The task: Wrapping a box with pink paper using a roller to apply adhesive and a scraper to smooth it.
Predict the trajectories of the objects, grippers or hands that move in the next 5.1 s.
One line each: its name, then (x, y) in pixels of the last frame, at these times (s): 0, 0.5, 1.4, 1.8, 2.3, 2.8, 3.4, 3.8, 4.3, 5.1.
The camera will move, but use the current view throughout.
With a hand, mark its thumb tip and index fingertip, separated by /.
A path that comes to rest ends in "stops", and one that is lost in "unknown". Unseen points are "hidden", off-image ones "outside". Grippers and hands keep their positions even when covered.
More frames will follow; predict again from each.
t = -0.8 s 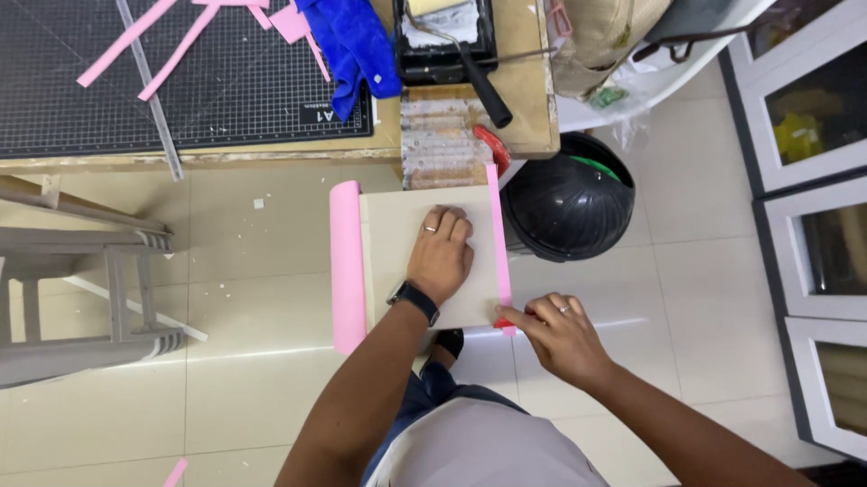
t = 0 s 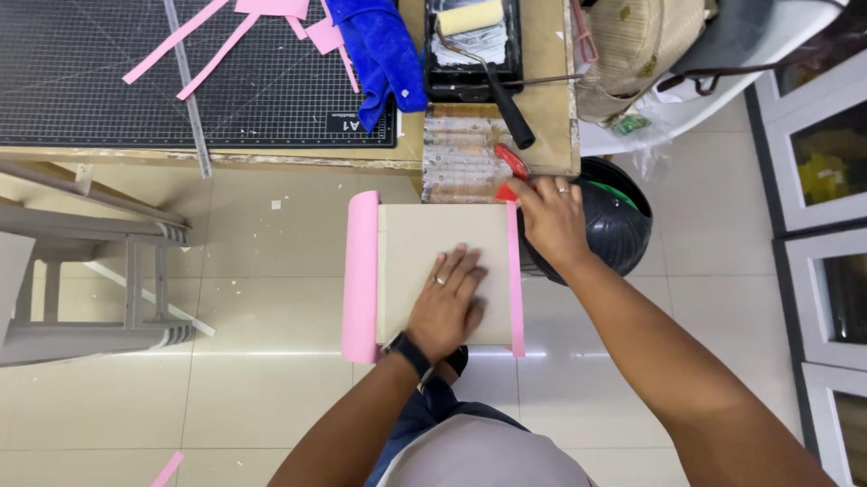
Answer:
cardboard box partly wrapped in pink paper: (433, 275) (438, 281) (459, 248) (459, 248) (459, 248) (459, 248) (459, 248) (459, 248) (459, 248) (450, 261)
red plastic scraper: (508, 192) (442, 148) (459, 157) stops
glue roller with black handle: (484, 65) (484, 65) (493, 15) outside outside outside outside outside (519, 54) (427, 266)
left hand: (482, 302)/(486, 270) (446, 361)/(479, 283) (458, 113)/(469, 104) (459, 113)/(467, 108) (461, 108)/(464, 107) (461, 105)/(461, 103) (442, 102)/(449, 100) (445, 99)/(450, 101) (420, 100)/(437, 73) (421, 339)/(405, 303)
right hand: (519, 201)/(504, 180) (459, 163)/(444, 131) (503, 50)/(508, 33) (455, 17)/outside (456, 1)/outside outside outside outside (552, 128)/(570, 79) (437, 360)/(445, 324)

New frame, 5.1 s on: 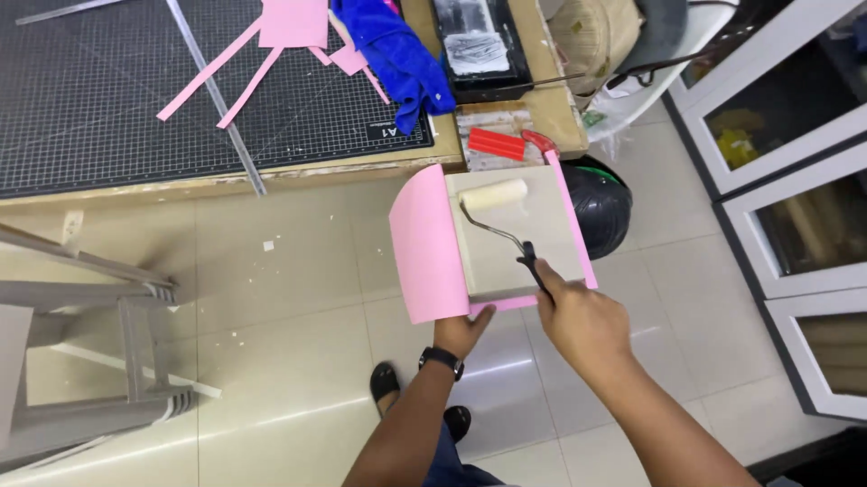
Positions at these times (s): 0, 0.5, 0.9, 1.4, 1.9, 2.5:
glue roller with black handle: (501, 230) (490, 216) (493, 243) (519, 234) (553, 219) (584, 204)
left hand: (489, 311)/(465, 282) (492, 300)/(468, 270) (493, 307)/(466, 276) (499, 297)/(472, 277) (516, 299)/(488, 285) (520, 293)/(476, 271)
right hand: (544, 298)/(540, 268) (519, 279)/(519, 253) (526, 317)/(527, 293) (558, 299)/(564, 270) (585, 272)/(588, 256) (616, 263)/(619, 236)

